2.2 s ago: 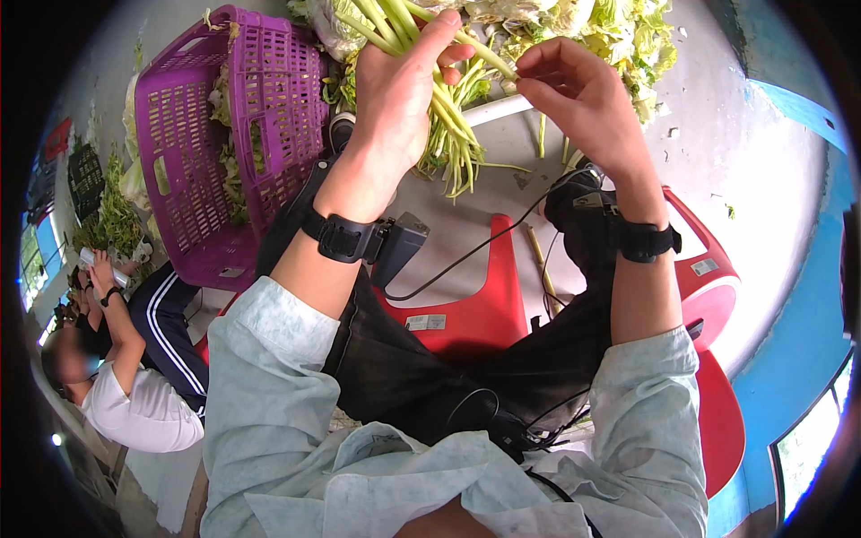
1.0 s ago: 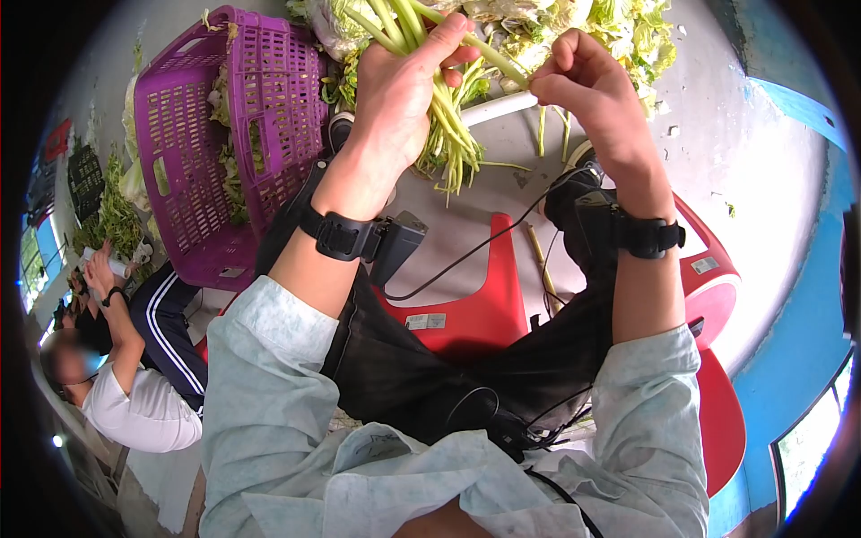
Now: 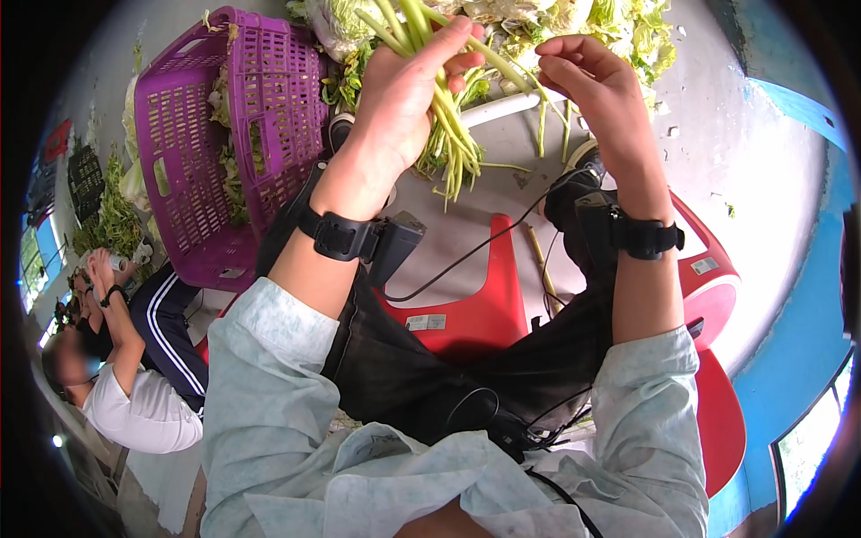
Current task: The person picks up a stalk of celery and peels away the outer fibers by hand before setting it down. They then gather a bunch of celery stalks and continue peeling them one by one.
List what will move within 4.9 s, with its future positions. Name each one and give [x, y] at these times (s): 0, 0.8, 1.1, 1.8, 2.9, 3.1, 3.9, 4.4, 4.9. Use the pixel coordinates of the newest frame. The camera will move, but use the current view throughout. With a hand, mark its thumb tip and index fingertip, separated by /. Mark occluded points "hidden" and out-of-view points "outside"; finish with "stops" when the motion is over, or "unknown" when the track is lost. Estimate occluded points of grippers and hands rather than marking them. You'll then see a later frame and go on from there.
bunch of celery stalks: [430, 74] [487, 92] [484, 93] [429, 85] [466, 85] [452, 72] [463, 98] [495, 122] [488, 115]
single celery stalk: hidden hidden hidden [531, 95] [553, 77] [554, 66] hidden hidden hidden
left hand: [471, 23]/[466, 27] [520, 139]/[493, 118] [527, 136]/[517, 113] [474, 37]/[469, 40] [484, 98]/[474, 97] [483, 83]/[469, 85] [508, 84]/[510, 85] [528, 120]/[547, 114] [524, 112]/[541, 106]
right hand: [549, 59]/[541, 54] [534, 75]/[535, 49] [526, 91]/[529, 47] [542, 109]/[528, 78] [592, 85]/[568, 67] [602, 84]/[577, 61] [554, 80]/[550, 60] [558, 59]/[548, 47] [557, 70]/[555, 46]

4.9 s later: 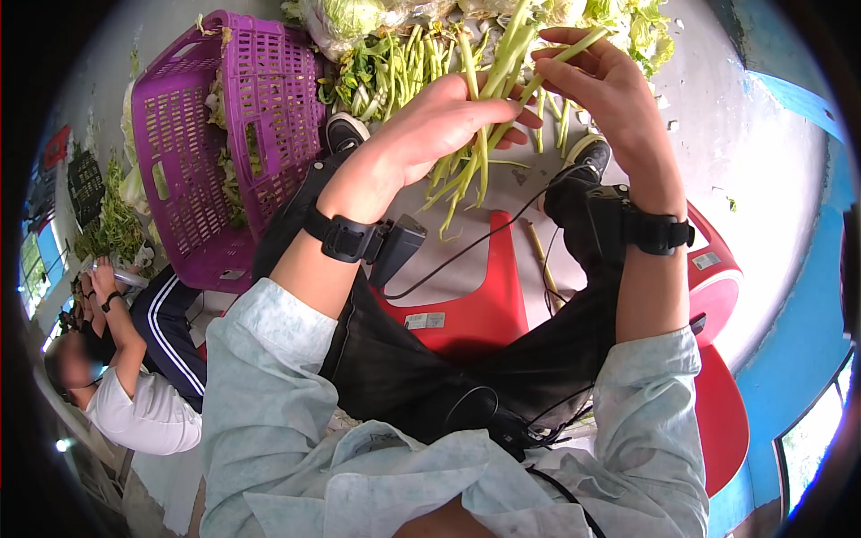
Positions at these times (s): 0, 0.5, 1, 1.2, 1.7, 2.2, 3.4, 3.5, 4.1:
bunch of celery stalks: [480, 110] [412, 73] [442, 76] [436, 76] [437, 76] [421, 79] [466, 90] [459, 87] [452, 81]
single celery stalk: [525, 97] [556, 38] [523, 44] [516, 44] [507, 42] [467, 30] [471, 120] [470, 117] [471, 111]
left hand: [517, 106]/[535, 101] [427, 42]/[430, 40] [487, 51]/[494, 48] [484, 51]/[487, 49] [487, 57]/[486, 48] [444, 40]/[451, 37] [505, 104]/[513, 123] [509, 95]/[517, 106] [510, 86]/[503, 85]
right hand: [549, 62]/[547, 39] [621, 33]/[626, 27] [571, 39]/[581, 40] [559, 41]/[570, 47] [560, 41]/[565, 42] [541, 68]/[544, 60] [595, 41]/[588, 27] [605, 39]/[594, 26] [597, 45]/[598, 41]

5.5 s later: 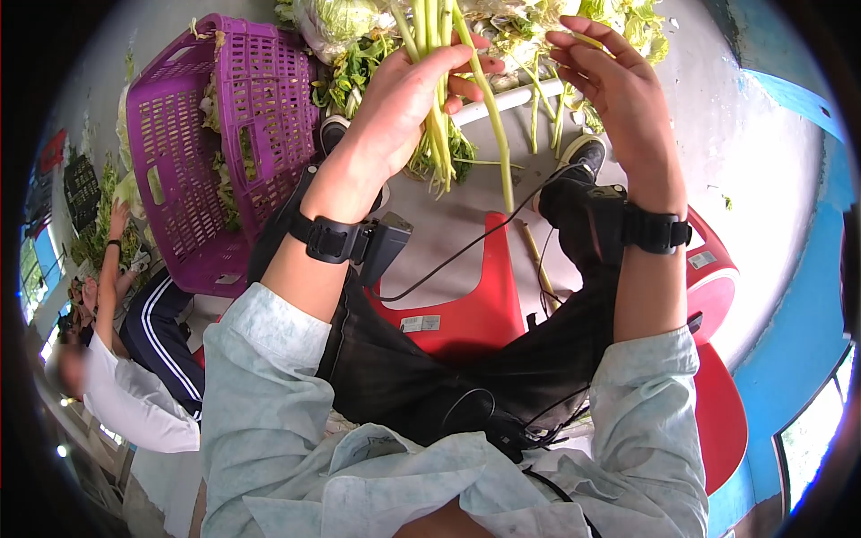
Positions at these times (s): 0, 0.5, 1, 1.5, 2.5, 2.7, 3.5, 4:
bunch of celery stalks: [433, 78] [425, 78] [435, 79] [440, 76] [403, 80] [385, 79] [389, 70] [392, 63]
single celery stalk: [484, 87] [505, 66] hidden hidden hidden hidden hidden hidden
single celery stalk: hidden hidden hidden hidden [436, 38] [431, 26] outside outside
left hand: [468, 48]/[484, 45] [456, 39]/[459, 34] [453, 41]/[471, 38] [447, 33]/[461, 42] [427, 16]/[442, 28] [385, 5]/[398, 18] [394, 8]/[412, 24] [397, 12]/[404, 27]
right hand: [579, 41]/[565, 20] [517, 87]/[510, 70] [537, 78]/[527, 60] [485, 119]/[490, 97] [505, 71]/[500, 64] [533, 56]/[528, 44] [631, 19]/[621, 8] [622, 28]/[609, 16]

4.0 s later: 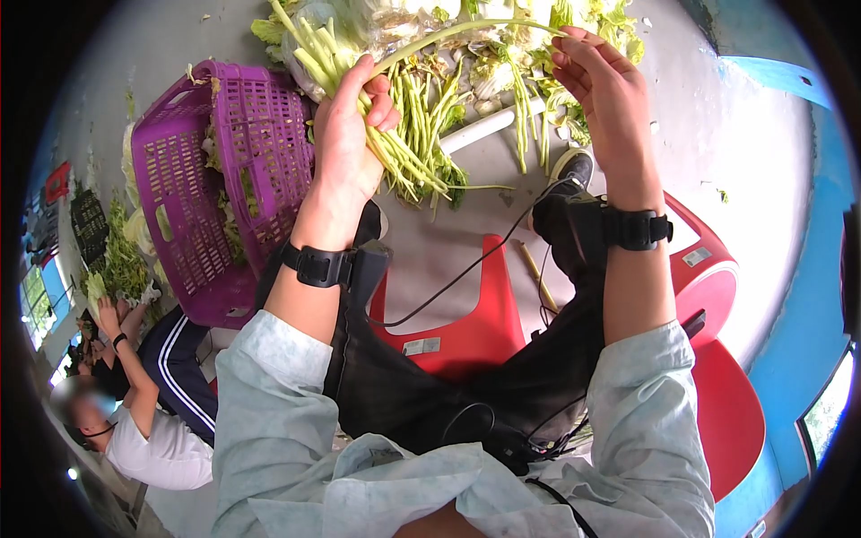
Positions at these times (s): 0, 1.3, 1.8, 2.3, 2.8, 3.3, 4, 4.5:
bunch of celery stalks: [366, 110] [421, 118] [426, 117] [441, 127] [411, 112] [348, 105] [422, 107] [420, 108]
single celery stalk: [451, 30] [516, 60] hidden hidden hidden hidden hidden hidden
left hand: [365, 62]/[373, 75] [462, 103]/[465, 111] [437, 89]/[465, 91] [461, 108]/[484, 105] [426, 93]/[444, 82] [363, 88]/[364, 74] [448, 98]/[449, 79] [459, 109]/[458, 112]
right hand: [574, 43]/[562, 33] [503, 66]/[481, 68] [493, 85]/[491, 76] [483, 84]/[483, 92] [479, 92]/[459, 101] [513, 74]/[500, 66] [484, 104]/[487, 100] [492, 91]/[489, 83]

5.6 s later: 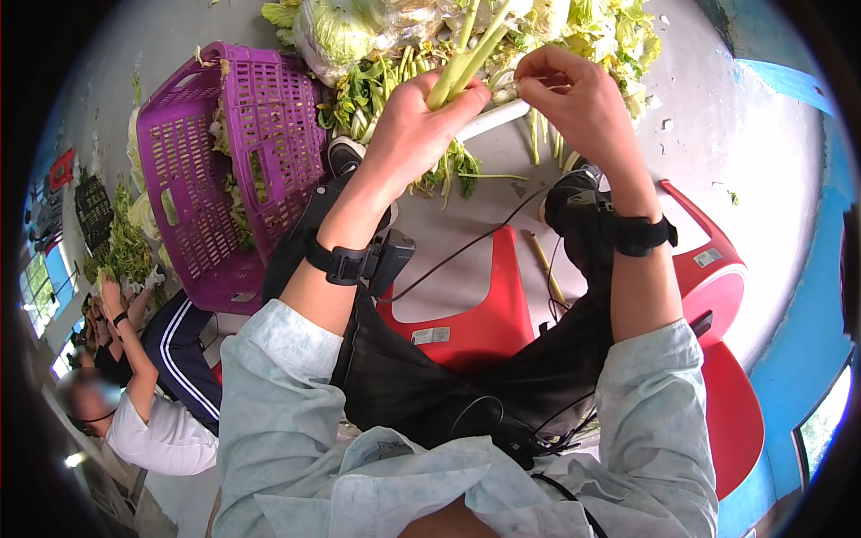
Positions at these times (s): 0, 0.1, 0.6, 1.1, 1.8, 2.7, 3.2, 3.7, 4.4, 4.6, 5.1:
single celery stalk: hidden hidden hidden hidden hidden [505, 55] [472, 106] [509, 110] [560, 106] hidden hidden
single celery stalk: hidden hidden hidden hidden hidden hidden hidden hidden hidden [465, 43] [492, 66]
left hand: [485, 94]/[483, 96] [483, 92]/[484, 95] [486, 96]/[486, 103] [486, 94]/[489, 115] [478, 84]/[483, 107] [476, 85]/[485, 100] [476, 83]/[485, 97] [478, 82]/[481, 89] [467, 78]/[476, 76] [471, 78]/[478, 74] [488, 94]/[494, 98]
right hand: [524, 86]/[524, 74] [524, 82]/[523, 72] [525, 83]/[527, 71] [532, 66]/[537, 59] [524, 68]/[508, 66] [621, 31]/[608, 20] [633, 46]/[639, 32] [518, 81]/[503, 59] [574, 86]/[569, 65] [548, 82]/[535, 70] [522, 73]/[524, 52]

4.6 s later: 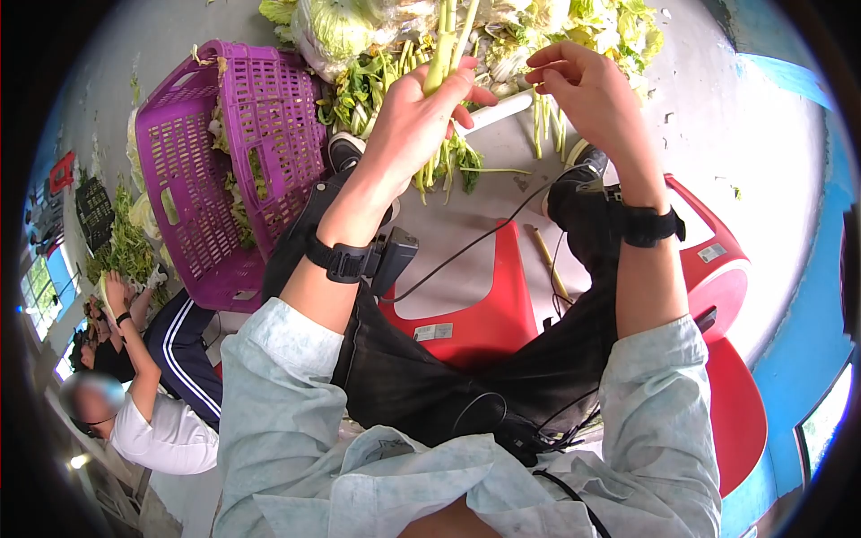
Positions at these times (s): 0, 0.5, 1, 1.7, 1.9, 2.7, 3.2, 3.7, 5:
bunch of celery stalks: [435, 81] [446, 90] [458, 98] [456, 96] [413, 76] [432, 78] [430, 77] [416, 74] [447, 93]
single celery stalk: [464, 35] [492, 58] [539, 72] [555, 49] [547, 33] [525, 102] [535, 93] [541, 107] hidden
left hand: [471, 71]/[479, 67] [489, 87]/[495, 91] [497, 99]/[501, 104] [485, 106]/[478, 112] [460, 67]/[461, 70] [478, 77]/[478, 74] [474, 66]/[466, 74] [457, 52]/[458, 67] [474, 95]/[483, 81]
right hand: [550, 75]/[536, 62] [524, 65]/[525, 44] [607, 26]/[611, 12] [649, 22]/[634, 16] [650, 39]/[645, 27] [503, 93]/[498, 80] [515, 86]/[519, 77] [527, 70]/[516, 57] [579, 17]/[571, 31]

